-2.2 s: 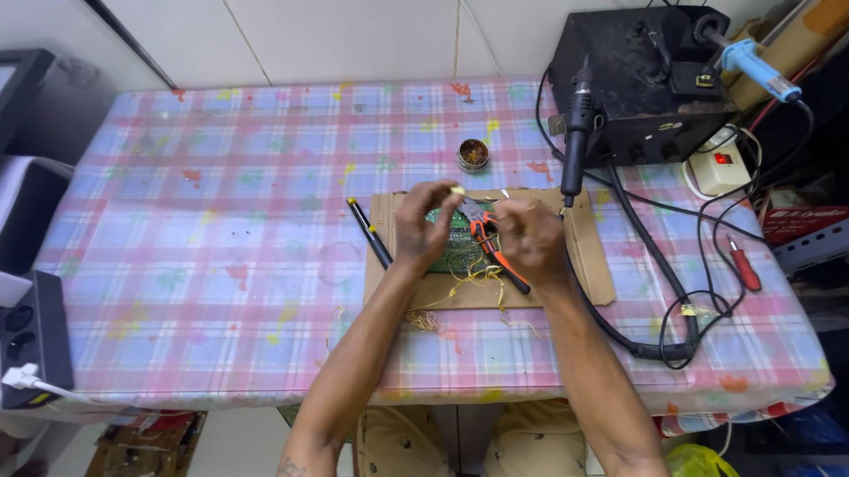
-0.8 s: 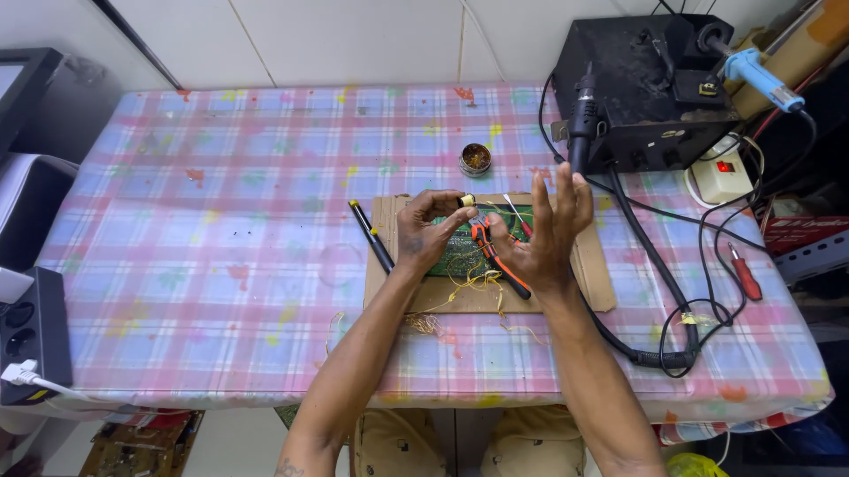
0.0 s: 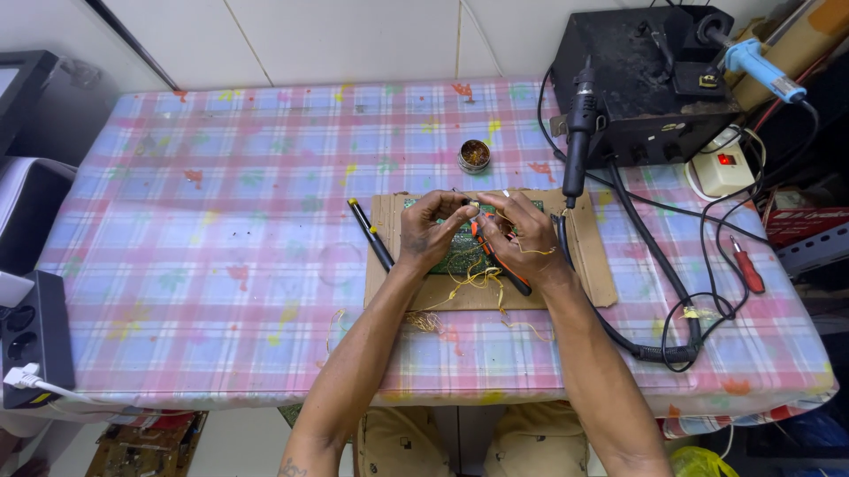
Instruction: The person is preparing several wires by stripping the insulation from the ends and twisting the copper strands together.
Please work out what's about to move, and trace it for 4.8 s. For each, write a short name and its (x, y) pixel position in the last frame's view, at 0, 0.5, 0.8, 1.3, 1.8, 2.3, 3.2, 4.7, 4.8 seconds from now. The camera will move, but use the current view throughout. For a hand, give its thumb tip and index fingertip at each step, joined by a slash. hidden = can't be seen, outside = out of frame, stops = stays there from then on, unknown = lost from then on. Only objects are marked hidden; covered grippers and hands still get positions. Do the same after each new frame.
small yellow and black transformer bobbin: (472, 204) (487, 224) (476, 219) (472, 206) (491, 238) (468, 199) (469, 200) (472, 211) (471, 205)
left hand: (474, 207)/(467, 200) (477, 219)/(492, 211) (470, 210)/(492, 202) (466, 198)/(474, 191) (493, 244)/(499, 219) (469, 205)/(467, 191) (467, 202)/(466, 185) (476, 210)/(478, 193) (474, 207)/(478, 191)
right hand: (482, 218)/(478, 198) (509, 210)/(515, 224) (489, 222)/(499, 233) (490, 229)/(503, 242) (510, 210)/(523, 229) (520, 215)/(531, 237) (505, 215)/(508, 229) (476, 219)/(479, 213) (476, 216)/(481, 217)

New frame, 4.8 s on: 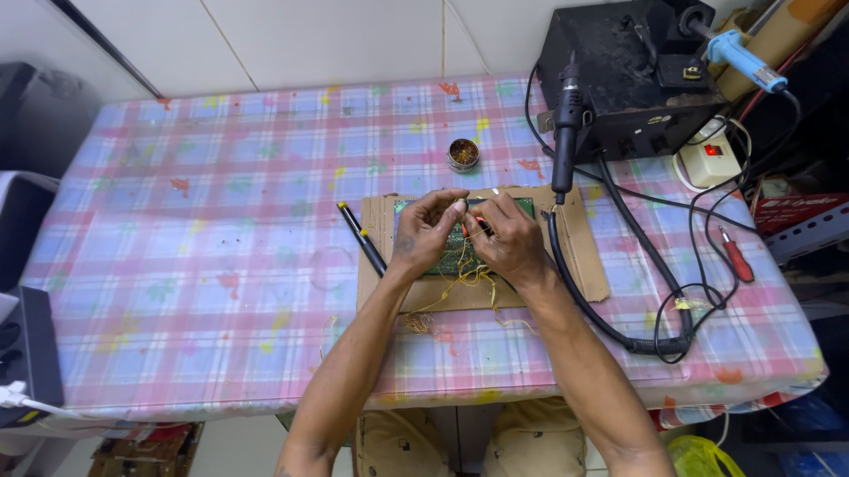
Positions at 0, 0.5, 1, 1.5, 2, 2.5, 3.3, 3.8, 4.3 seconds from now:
small yellow and black transformer bobbin: (462, 205) (431, 181) (444, 205) (438, 229) (446, 242) hidden hidden hidden (440, 240)
tangle of thin yellow wire: (471, 272) (465, 270) (473, 272) (472, 278) (463, 292) (473, 289) (468, 293) (474, 296) (450, 263)
left hand: (465, 208)/(468, 191) (418, 187)/(430, 171) (438, 191)/(451, 195) (455, 228)/(451, 226) (472, 232)/(473, 232) (484, 226)/(488, 219) (486, 238)/(493, 232) (488, 235)/(489, 234) (382, 182)/(393, 181)
right hand: (467, 217)/(472, 217) (465, 214)/(477, 223) (493, 208)/(479, 197) (499, 209)/(481, 202) (509, 206)/(504, 190) (487, 224)/(493, 183) (481, 239)/(512, 168) (472, 233)/(513, 164) (461, 231)/(449, 226)

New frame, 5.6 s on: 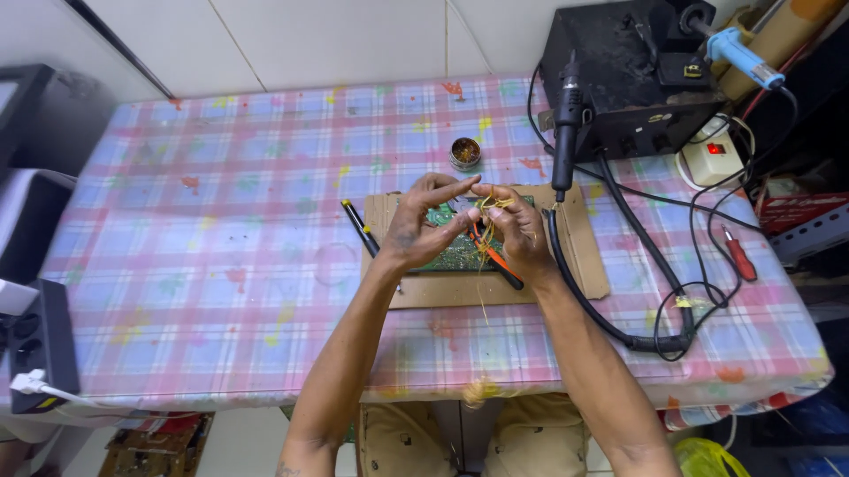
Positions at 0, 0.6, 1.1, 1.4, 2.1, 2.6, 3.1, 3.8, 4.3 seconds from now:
tangle of thin yellow wire: (492, 212) (407, 92) (410, 149) (455, 174) (474, 203) (494, 151) (484, 164) (456, 162) (455, 164)
left hand: (476, 211)/(477, 173) (387, 104)/(401, 104) (412, 138)/(419, 134) (451, 169)/(460, 150) (475, 174)/(474, 178) (468, 188)/(475, 165) (435, 157)/(421, 116) (442, 173)/(468, 192) (443, 172)/(468, 189)
right hand: (494, 208)/(482, 180) (472, 216)/(459, 191) (492, 197)/(490, 176) (497, 193)/(497, 185) (477, 178)/(491, 168) (495, 126)/(507, 119) (471, 158)/(476, 151) (480, 171)/(458, 137) (455, 177)/(456, 131)

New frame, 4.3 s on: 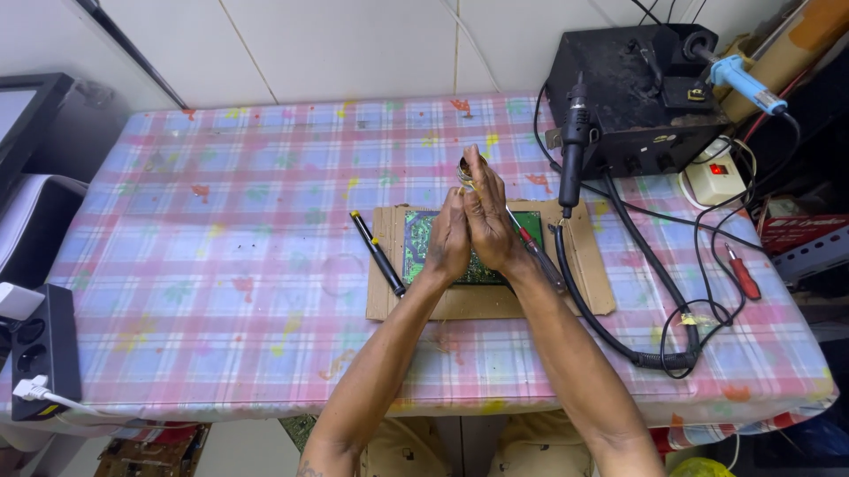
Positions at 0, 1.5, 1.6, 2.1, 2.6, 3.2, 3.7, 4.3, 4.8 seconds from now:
tangle of thin yellow wire: (466, 183) (419, 208) (410, 208) (429, 188) (468, 213) (392, 202) (472, 211) (505, 201) (508, 197)
left hand: (455, 190)/(478, 206) (404, 181)/(416, 191) (382, 183)/(392, 191) (407, 179)/(432, 193) (449, 190)/(478, 216) (385, 179)/(387, 184) (435, 197)/(443, 160) (497, 232)/(481, 168) (491, 230)/(449, 173)
right hand: (466, 195)/(467, 151) (439, 229)/(434, 191) (428, 236)/(443, 180) (460, 238)/(452, 234) (466, 202)/(470, 195) (443, 222)/(436, 196) (483, 201)/(479, 155) (541, 165)/(509, 185) (494, 182)/(498, 162)

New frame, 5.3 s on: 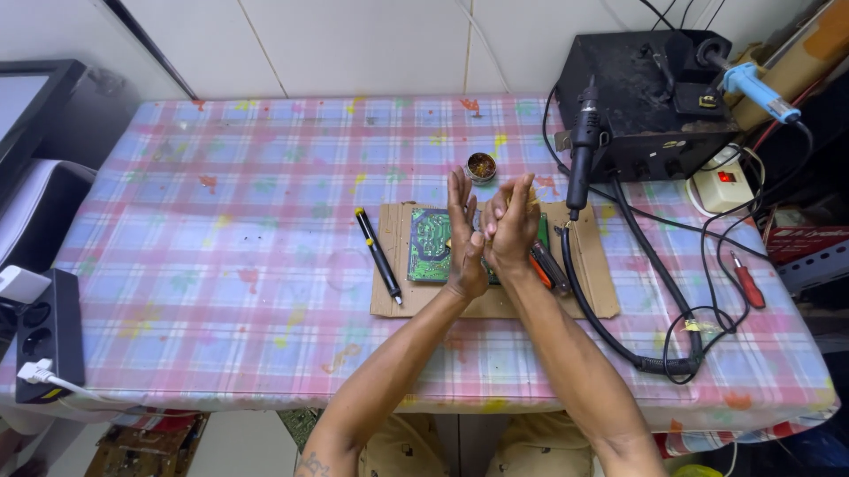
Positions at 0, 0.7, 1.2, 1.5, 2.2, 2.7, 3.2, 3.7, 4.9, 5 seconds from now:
small yellow and black transformer bobbin: (450, 244) (450, 244) (450, 244) (450, 244) (450, 244) (450, 244) (450, 244) (450, 244) (463, 220) (460, 221)
tangle of thin yellow wire: (525, 197) (444, 235) (474, 227) (459, 219) (428, 202) (458, 199) (489, 197) hidden hidden (505, 234)
left hand: (481, 235)/(449, 174) (424, 194)/(401, 158) (450, 215)/(476, 178) (447, 195)/(455, 154) (385, 184)/(428, 152) (423, 211)/(458, 155) (433, 181)/(437, 151) (463, 258)/(454, 231) (467, 231)/(455, 215) (464, 230)/(451, 217)
right hand: (530, 178)/(499, 180) (455, 243)/(436, 184) (477, 209)/(470, 162) (463, 267)/(447, 185) (478, 205)/(481, 164) (470, 208)/(473, 159) (485, 192)/(482, 179) (515, 199)/(493, 200) (493, 217)/(481, 200) (487, 221)/(476, 204)

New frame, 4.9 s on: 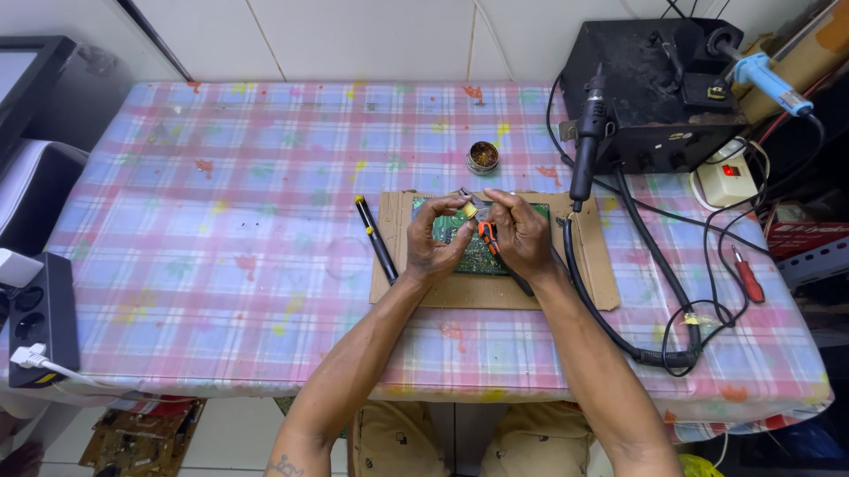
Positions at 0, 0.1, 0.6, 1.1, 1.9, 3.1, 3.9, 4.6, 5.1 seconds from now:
small yellow and black transformer bobbin: (470, 209) (466, 210) (472, 214) (468, 210) (471, 211) (459, 207) (449, 209) (454, 211) (467, 211)
tangle of thin yellow wire: hidden (512, 224) (511, 228) (506, 226) (504, 228) hidden (547, 194) outside hidden
left hand: (473, 221)/(462, 203) (470, 220)/(457, 205) (476, 224)/(465, 210) (469, 220)/(467, 203) (477, 220)/(467, 190) (445, 200)/(469, 190) (437, 200)/(461, 201) (444, 203)/(465, 207) (467, 215)/(457, 190)
right hand: (500, 207)/(488, 189) (494, 211)/(484, 193) (485, 214)/(481, 209) (482, 211)/(477, 212) (485, 215)/(482, 214) (506, 200)/(497, 180) (533, 198)/(547, 172) (782, 387)/(766, 255) (507, 211)/(483, 198)

